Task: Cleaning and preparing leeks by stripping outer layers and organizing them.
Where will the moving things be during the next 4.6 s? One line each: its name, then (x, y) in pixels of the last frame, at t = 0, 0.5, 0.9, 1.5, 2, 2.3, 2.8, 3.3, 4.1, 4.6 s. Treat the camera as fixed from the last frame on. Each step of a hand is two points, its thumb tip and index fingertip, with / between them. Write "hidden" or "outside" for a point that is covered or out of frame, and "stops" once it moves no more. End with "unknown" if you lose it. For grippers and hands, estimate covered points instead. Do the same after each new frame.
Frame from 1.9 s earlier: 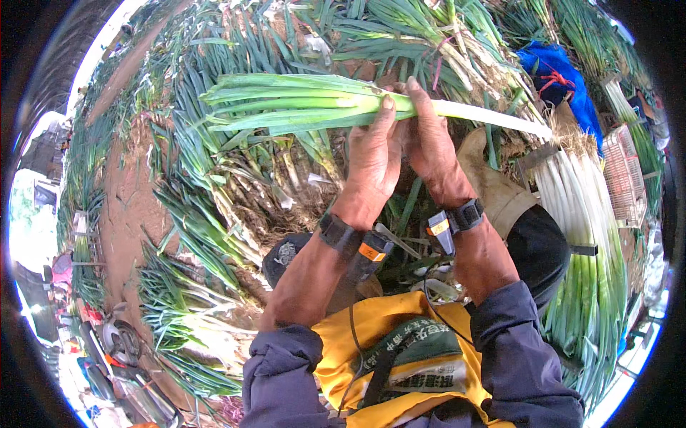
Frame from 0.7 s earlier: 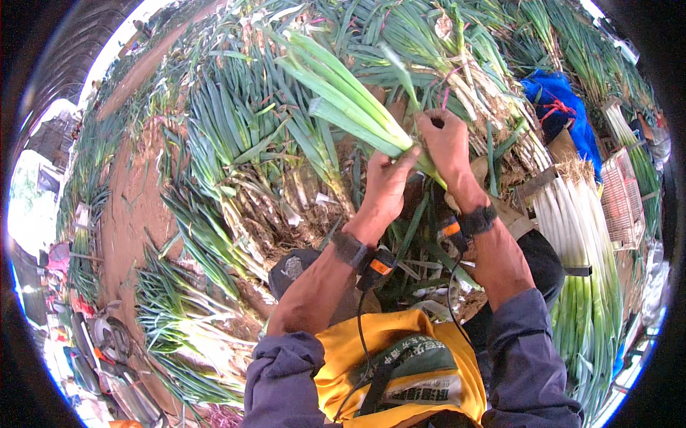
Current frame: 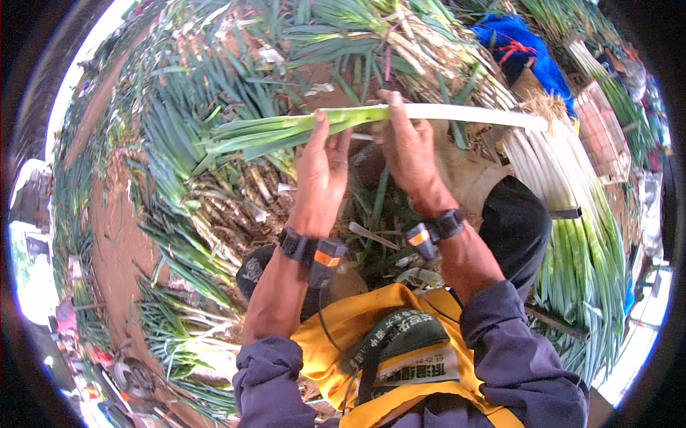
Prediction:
leek with trimmed pale green leaves: (377, 112) (462, 90) (536, 144) (593, 208) (578, 199) hidden hidden hidden hidden hidden
thin leek with muddy stalk: (282, 160) (282, 160) (282, 160) (282, 160) (282, 160) (282, 160) (282, 160) (293, 167) (331, 74) (358, 116)
left hand: (320, 117)/(317, 115) (378, 107)/(390, 108) (455, 120)/(454, 121) (560, 157)/(564, 149) (560, 149)/(556, 147) (566, 164)/(564, 148) (334, 106)/(337, 107) (195, 172)/(206, 154) (180, 204)/(185, 193) (194, 230)/(198, 216)
right hand: (390, 103)/(377, 104) (406, 97)/(405, 88) unknown

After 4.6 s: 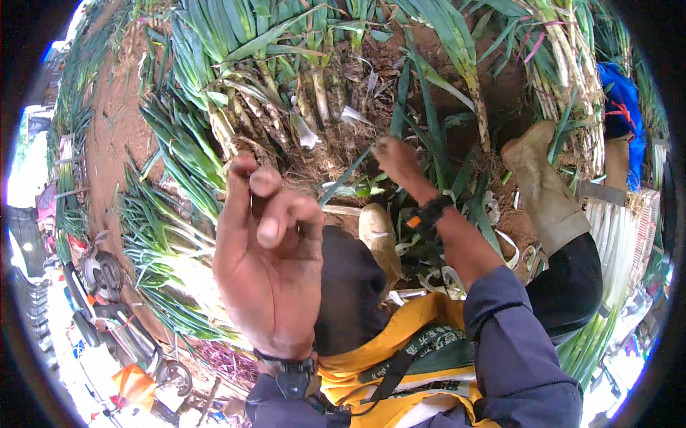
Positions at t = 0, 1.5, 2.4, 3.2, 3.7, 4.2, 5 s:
long curved leek with blue-green leaves: hidden (407, 135) (417, 150) (450, 121) (457, 63) (344, 14) (467, 77)
left hand: (221, 188)/(235, 164) (238, 193)/(263, 156) (340, 109)/(364, 96) (430, 34)/(433, 29) outside (356, 11)/outside (430, 20)/outside
right hand: (367, 152)/(375, 148) (426, 220)/(431, 216) (435, 218)/(434, 210) (470, 256)/(482, 238) (520, 131)/(499, 122) (459, 223)/(461, 212) (470, 74)/(474, 47)

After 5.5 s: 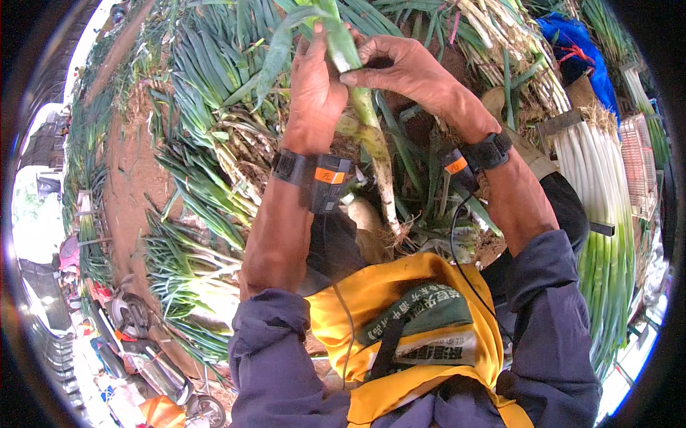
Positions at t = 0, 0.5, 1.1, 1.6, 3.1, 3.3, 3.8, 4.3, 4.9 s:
long curved leek with blue-green leaves: (354, 80) (314, 76) (319, 68) (379, 73) (289, 68) (301, 62) (293, 61) (351, 72) (353, 74)
left hand: (317, 28)/(329, 26) (292, 42)/(280, 33) (300, 34)/(289, 19) (336, 25)/(352, 21) (283, 27)/(270, 12) (284, 22)/(269, 7) (258, 31)/(243, 20) (316, 30)/(302, 20) (325, 31)/(306, 18)
right hand: (348, 85)/(353, 72) (381, 112)/(376, 111) (400, 121)/(401, 103) (378, 65)/(377, 41) (417, 198)/(417, 175) (358, 143)/(360, 115) (417, 173)/(419, 165) (376, 105)/(384, 87) (379, 113)/(385, 94)

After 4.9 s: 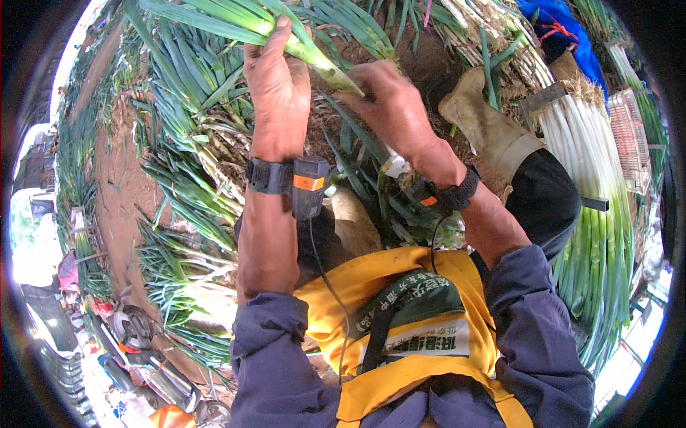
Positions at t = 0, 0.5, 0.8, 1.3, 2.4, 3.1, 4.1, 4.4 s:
long curved leek with blue-green leaves: (319, 62) (322, 63) (315, 57) (262, 61) (253, 86) (251, 86) (262, 89) (256, 86)
left hand: (287, 22)/(268, 12) (289, 24)/(263, 15) (276, 24)/(254, 18) (217, 29)/(200, 31) (174, 52)/(193, 42) (178, 60)/(190, 55) (194, 78)/(191, 79) (179, 89)/(189, 81)
right hand: (350, 99)/(354, 78) (352, 99)/(349, 85) (353, 124)/(346, 108) (418, 213)/(413, 202) (385, 165)/(379, 157) (387, 166)/(378, 153) (424, 147)/(435, 119) (457, 129)/(454, 125)

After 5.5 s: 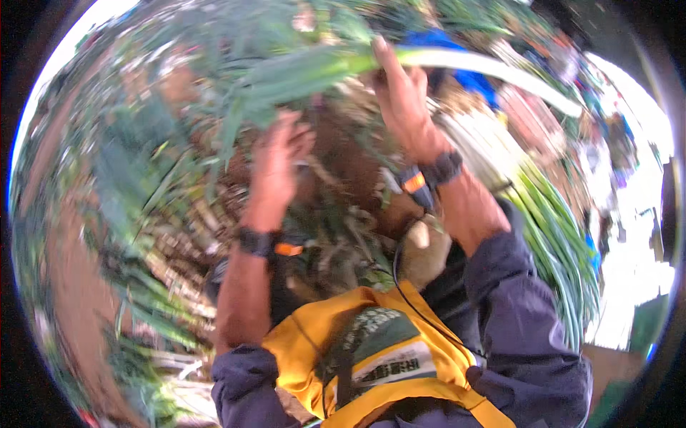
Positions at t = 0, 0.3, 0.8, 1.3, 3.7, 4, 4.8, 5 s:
long curved leek with blue-green leaves: (391, 57) (585, 92) (526, 188) (526, 183) hidden hidden hidden hidden
thick leek with broad ragged leaves: hidden hidden hidden hidden (199, 164) (183, 190) (212, 149) (232, 194)
left hand: (284, 117)/(295, 118) (336, 132)/(335, 134) (470, 137)/(469, 131) (479, 132)/(480, 129) (316, 145)/(330, 157) (299, 156)/(310, 167) (168, 168)/(174, 163) (181, 163)/(185, 159)
right hand: (382, 47)/(372, 57) (585, 68)/(587, 73) (537, 201)/(544, 199) (530, 208)/(536, 210) (345, 115)/(353, 115) (264, 228)/(274, 225) (337, 176)/(315, 187) (331, 234)/(324, 213)

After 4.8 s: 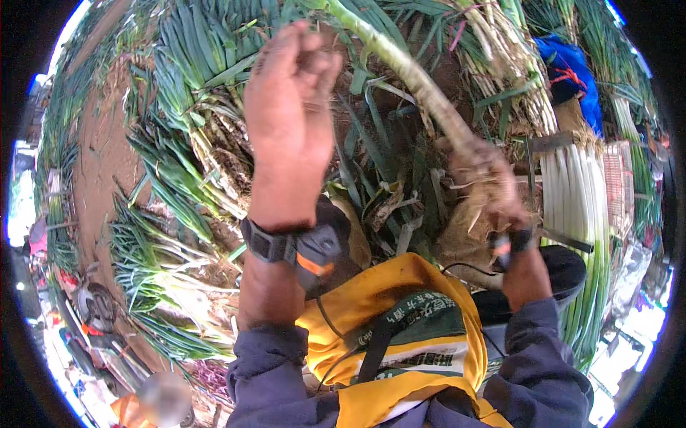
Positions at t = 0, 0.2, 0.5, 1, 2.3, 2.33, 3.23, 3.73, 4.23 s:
thick leek with broad ragged leaves: (370, 37) (405, 118) (452, 78) (382, 68) (387, 61) (390, 62) (346, 63) (373, 50) (352, 61)
left hand: (288, 35)/(300, 31) (300, 37)/(308, 36) (298, 41)/(304, 45) (355, 13)/(356, 16) (368, 11)/(380, 14) (373, 13)/(386, 15) outside (343, 7)/(383, 1) outside
right hand: (481, 147)/(446, 141) (423, 190)/(423, 165) (475, 157)/(458, 153) (439, 197)/(447, 170) (405, 71)/(409, 65) (405, 66)/(406, 61) (419, 128)/(417, 116) (400, 59)/(391, 66) (417, 149)/(421, 133)

